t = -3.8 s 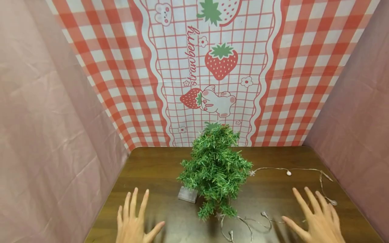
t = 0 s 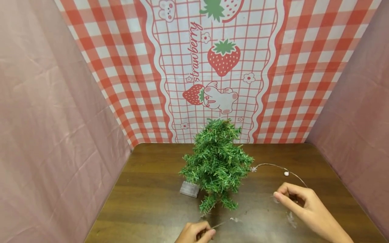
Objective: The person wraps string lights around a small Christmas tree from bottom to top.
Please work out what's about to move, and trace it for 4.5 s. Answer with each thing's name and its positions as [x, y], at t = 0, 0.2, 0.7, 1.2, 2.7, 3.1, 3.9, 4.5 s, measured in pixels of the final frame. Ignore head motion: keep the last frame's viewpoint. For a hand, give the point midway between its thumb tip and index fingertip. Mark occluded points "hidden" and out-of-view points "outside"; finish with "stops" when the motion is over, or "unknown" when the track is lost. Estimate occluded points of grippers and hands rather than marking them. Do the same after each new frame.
string lights with battery box: [255, 208] [254, 206] [245, 199] [248, 187] [262, 173] [262, 166] [256, 156] [246, 148]
left hand: [216, 232] [207, 230] [192, 215] [201, 204] [211, 195] [216, 193] [212, 192] [212, 192]
right hand: [280, 196] [280, 197] [278, 195] [296, 184] [302, 154] [298, 146] [274, 135] [257, 128]

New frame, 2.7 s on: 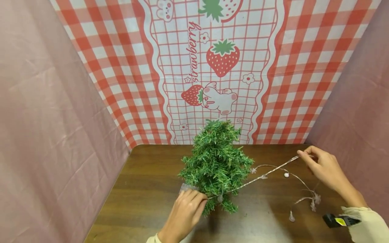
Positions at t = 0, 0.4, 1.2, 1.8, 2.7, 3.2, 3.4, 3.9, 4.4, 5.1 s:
string lights with battery box: [264, 177] [264, 169] [258, 160] [251, 151] [251, 141] [242, 121] [242, 121] [236, 118] [225, 114] [217, 116]
left hand: [211, 198] [216, 196] [212, 194] [212, 194] [181, 185] [171, 155] [178, 146] [196, 130] [207, 117] [219, 120]
right hand: [303, 155] [298, 148] [274, 136] [256, 129] [243, 116] [247, 116] [247, 115] [235, 113] [226, 109] [221, 115]

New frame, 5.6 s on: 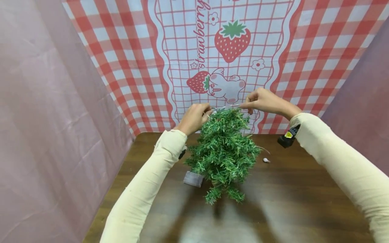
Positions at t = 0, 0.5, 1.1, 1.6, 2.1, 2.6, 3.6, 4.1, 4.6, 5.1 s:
string lights with battery box: [228, 107] [245, 110] [234, 98] [235, 98] [215, 86] [221, 86] [240, 112] [219, 130] [218, 142] [219, 165]
left hand: [215, 113] [207, 113] [202, 109] [204, 102] [195, 94] [184, 99] [167, 122] [162, 132] [156, 136] [152, 147]
right hand: [247, 109] [271, 114] [272, 92] [261, 69] [267, 62] [270, 83] [271, 105] [274, 125] [269, 146] [265, 174]

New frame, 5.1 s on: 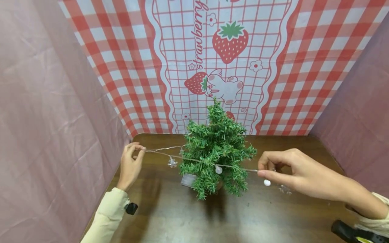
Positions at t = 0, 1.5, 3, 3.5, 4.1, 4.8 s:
string lights with battery box: [218, 166] [229, 191] [242, 185] [249, 191] [249, 187] [262, 187]
left hand: [149, 148] [152, 172] [163, 177] [179, 192] [183, 201] [202, 199]
right hand: [264, 175] [284, 200] [306, 193] [318, 192] [315, 182] [335, 179]

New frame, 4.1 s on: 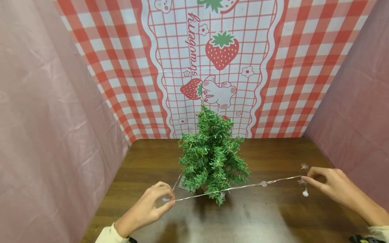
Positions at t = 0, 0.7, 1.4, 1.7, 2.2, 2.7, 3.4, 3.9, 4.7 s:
string lights with battery box: [243, 187] [257, 186] [260, 178] [263, 177] [269, 172] [266, 171] [255, 167] [241, 143] [244, 116]
left hand: [180, 202] [198, 199] [200, 205] [197, 208] [209, 208] [250, 204] [245, 191] [191, 167] [156, 137]
right hand: [306, 180] [326, 177] [325, 153] [329, 149] [332, 140] [308, 135] [271, 130] [256, 110] [254, 91]

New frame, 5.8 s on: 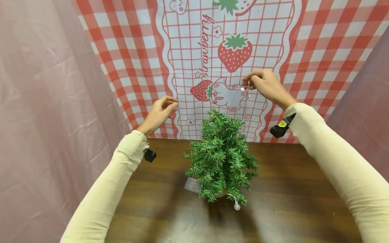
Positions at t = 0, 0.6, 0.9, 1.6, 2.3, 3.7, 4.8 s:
string lights with battery box: [245, 95] [215, 97] [208, 98] [209, 95] [213, 102] [219, 105] [215, 123]
left hand: [181, 102] [188, 88] [207, 97] [202, 97] [199, 100] [213, 108] [197, 127]
right hand: [249, 80] [219, 84] [209, 87] [226, 99] [239, 105] [232, 109] [243, 122]

